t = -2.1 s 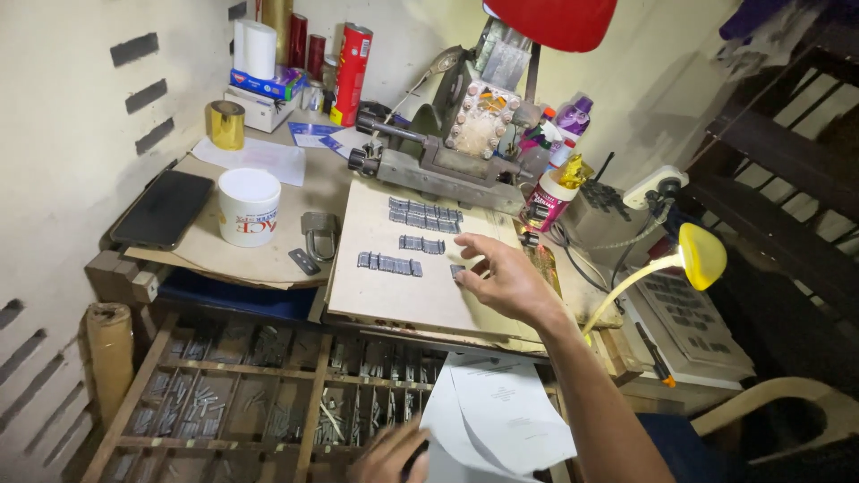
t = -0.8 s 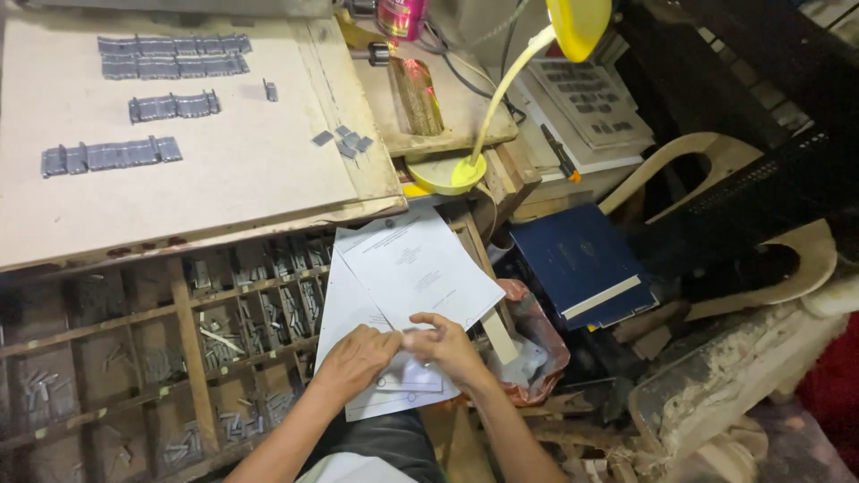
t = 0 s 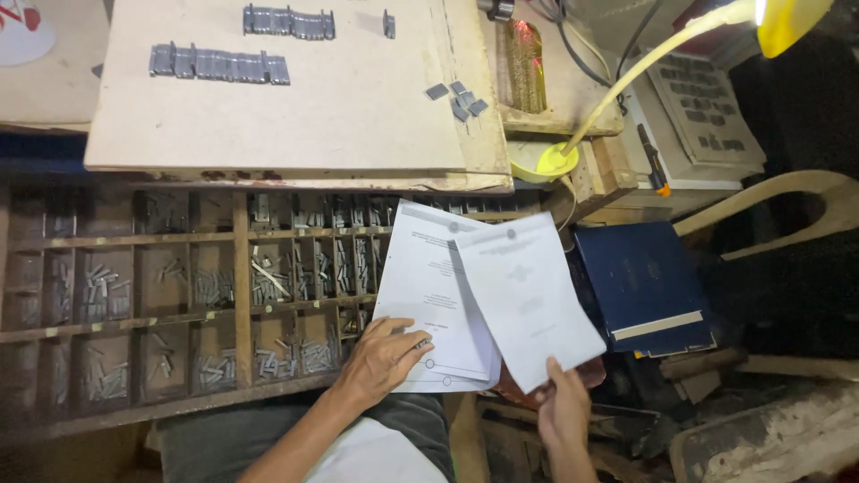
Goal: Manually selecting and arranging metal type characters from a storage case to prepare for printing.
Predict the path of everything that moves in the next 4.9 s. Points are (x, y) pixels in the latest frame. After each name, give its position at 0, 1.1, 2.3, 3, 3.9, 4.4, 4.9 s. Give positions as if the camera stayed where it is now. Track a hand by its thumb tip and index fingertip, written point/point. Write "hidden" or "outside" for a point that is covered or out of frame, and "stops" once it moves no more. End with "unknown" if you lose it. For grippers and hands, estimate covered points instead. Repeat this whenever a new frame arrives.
printed title page sheet: (528, 298) (455, 347) (450, 338) (448, 302) (435, 287) stops
beige cardboard strip: (534, 292) (534, 292) (534, 292) (528, 285) (441, 308) stops
small bunch of metal type pieces: (419, 345) (404, 351) (406, 348) (405, 336) (382, 340) (354, 391) (320, 397)
left hand: (427, 351)/(428, 339) (421, 351)/(422, 340) (422, 348)/(424, 345) (419, 338)/(420, 333) (393, 348)/(393, 332) (365, 403)/(369, 368) (334, 403)/(338, 364)
right hand: (550, 362)/(549, 357) (440, 419)/(446, 453) (442, 408)/(446, 444) (539, 333)/(538, 330) (477, 355)/(476, 335) (371, 398)/(362, 377) (329, 399)/(327, 392)

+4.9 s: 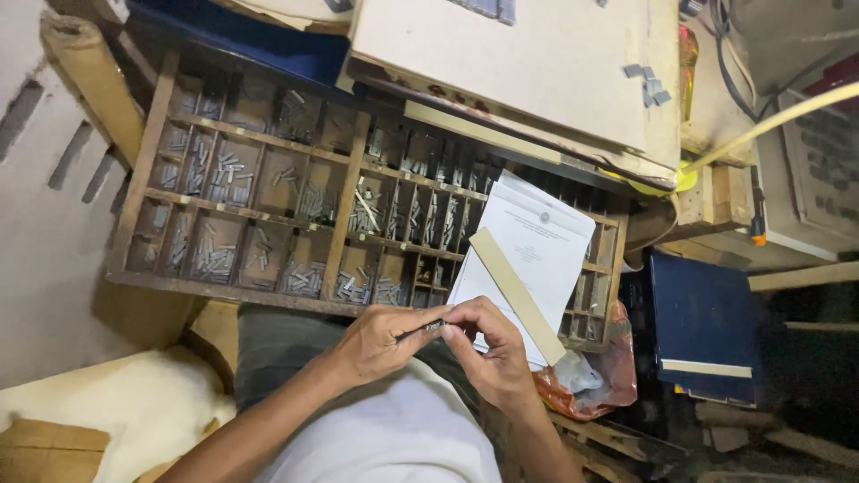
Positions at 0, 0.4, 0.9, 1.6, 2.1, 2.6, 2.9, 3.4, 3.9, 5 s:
small bunch of metal type pieces: (432, 326) (354, 339) (297, 316) (309, 311) (298, 307) (261, 311) (248, 294) (248, 294) (248, 296) (235, 293)
left hand: (437, 336)/(451, 302) (364, 341)/(380, 337) (304, 320)/(328, 298) (316, 320)/(326, 289) (303, 305)/(322, 279) (256, 306)/(286, 283) (248, 298)/(267, 265) (261, 294)/(263, 263) (269, 301)/(273, 274) (248, 296)/(259, 268)
right hand: (446, 329)/(443, 323) (362, 280)/(361, 283) (286, 146)/(287, 146) (308, 318)/(300, 300) (303, 241)/(306, 253) (222, 97)/(219, 94) (242, 137)/(237, 141) (254, 290)/(236, 273) (239, 302)/(233, 293) (231, 300)/(220, 288)

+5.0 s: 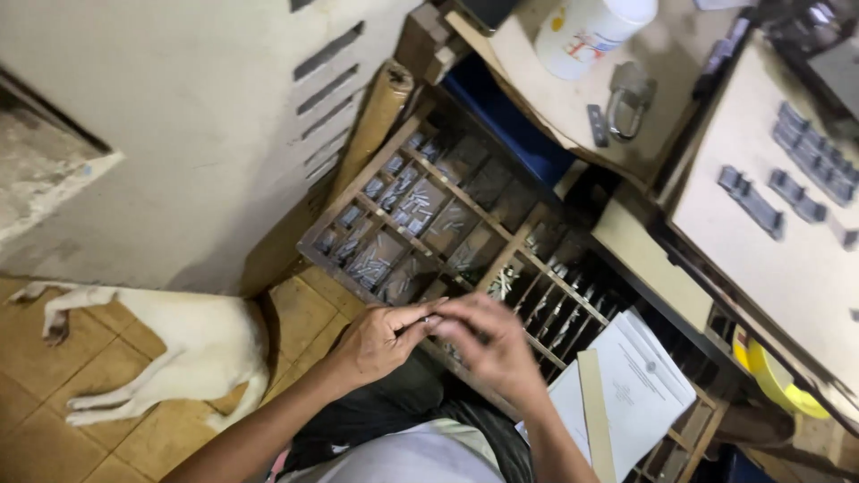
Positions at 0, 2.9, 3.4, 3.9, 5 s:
short row of metal type: (797, 196) (797, 196) (814, 183) (806, 180) (806, 180)
small bunch of metal type pieces: (429, 319) (858, 192) hidden hidden hidden
right hand: (439, 329)/(431, 313) (842, 205)/(837, 165) (844, 207)/(833, 175) (848, 209)/(852, 169) outside

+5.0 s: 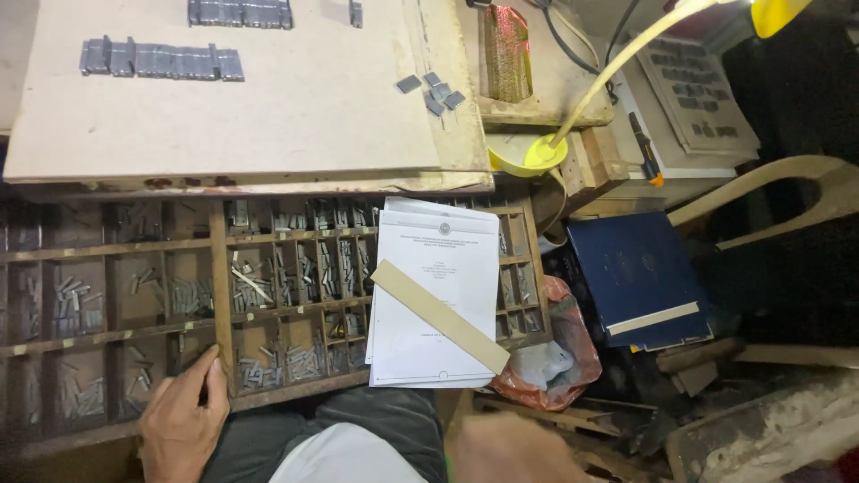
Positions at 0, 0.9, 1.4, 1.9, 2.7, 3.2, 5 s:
printed title page sheet: (436, 298) (444, 296) (448, 292) (439, 293) (449, 292) (429, 275) (429, 275)
beige cardboard strip: (440, 318) (440, 318) (440, 318) (441, 313) (442, 305) (439, 301) (359, 310)
left hand: (214, 369)/(215, 350) (404, 359)/(406, 332) (403, 360)/(405, 333) (402, 358)/(404, 331) (402, 360)/(406, 333) (402, 360)/(406, 333) (312, 289)/(306, 295)
right hand: (416, 480)/outside (498, 244)/(497, 253) (497, 281)/(497, 268) (480, 330)/(479, 324) (489, 307)/(500, 298) (463, 315)/(466, 310) (477, 248)/(483, 243)

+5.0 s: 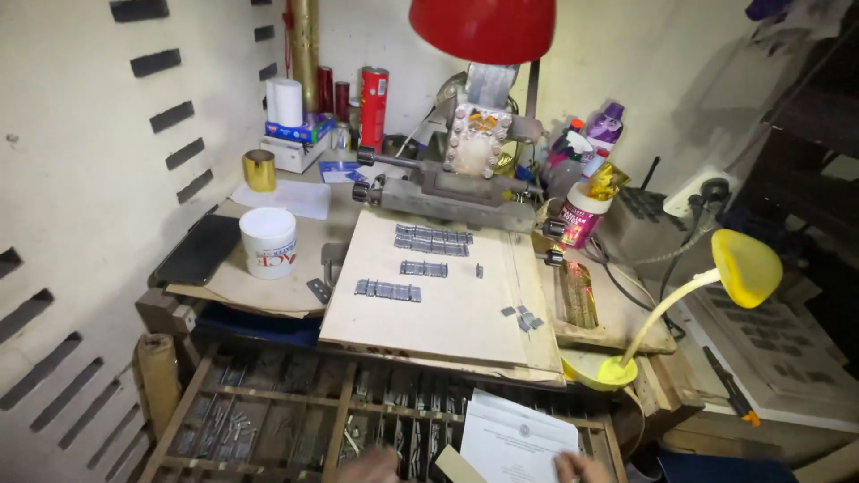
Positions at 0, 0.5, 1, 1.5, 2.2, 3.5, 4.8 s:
short row of metal type: (424, 268) (424, 268) (424, 275) (419, 275) (386, 274) (389, 275) (390, 279)
left hand: (397, 470)/(390, 476) (346, 278)/(361, 269) (389, 279)/(400, 266) (386, 274)/(397, 267) (343, 267)/(361, 266) (348, 274)/(362, 265) (393, 246)/(400, 246)
right hand: (556, 455)/(562, 453) (472, 290)/(461, 256) (441, 291)/(432, 248) (435, 285)/(420, 252) (477, 244)/(459, 225) (411, 289)/(404, 254) (479, 262)/(471, 246)

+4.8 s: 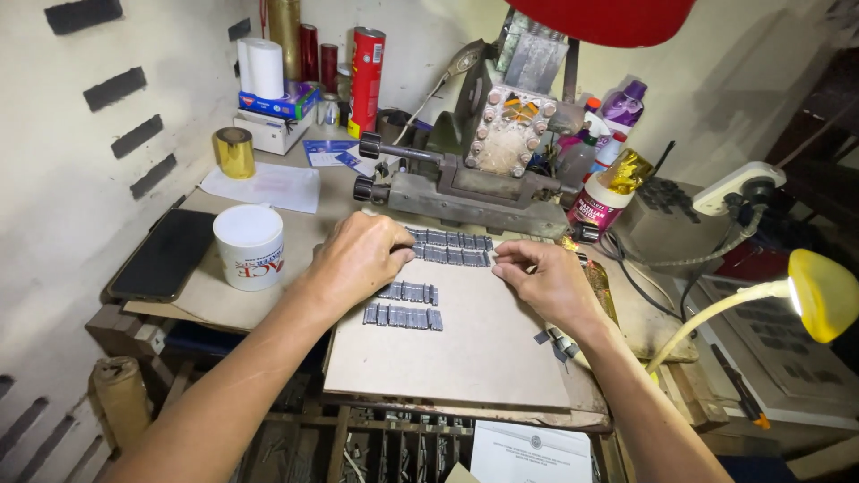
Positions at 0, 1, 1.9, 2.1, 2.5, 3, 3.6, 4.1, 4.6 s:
printed title page sheet: (533, 457) (533, 457) (533, 457) (533, 457) (533, 457) (533, 457) outside stops
beige cardboard strip: (460, 475) (460, 475) (460, 475) (460, 475) outside outside stops
long row of metal type: (450, 256) (452, 267) (474, 283) hidden hidden hidden hidden hidden hidden
left hand: (408, 253)/(415, 252) (409, 263)/(420, 256) (287, 271)/(328, 238) unknown
right hand: (503, 270)/(494, 250) (499, 274)/(489, 261) (612, 320)/(602, 323) (603, 464)/(597, 455) outside outside outside outside outside

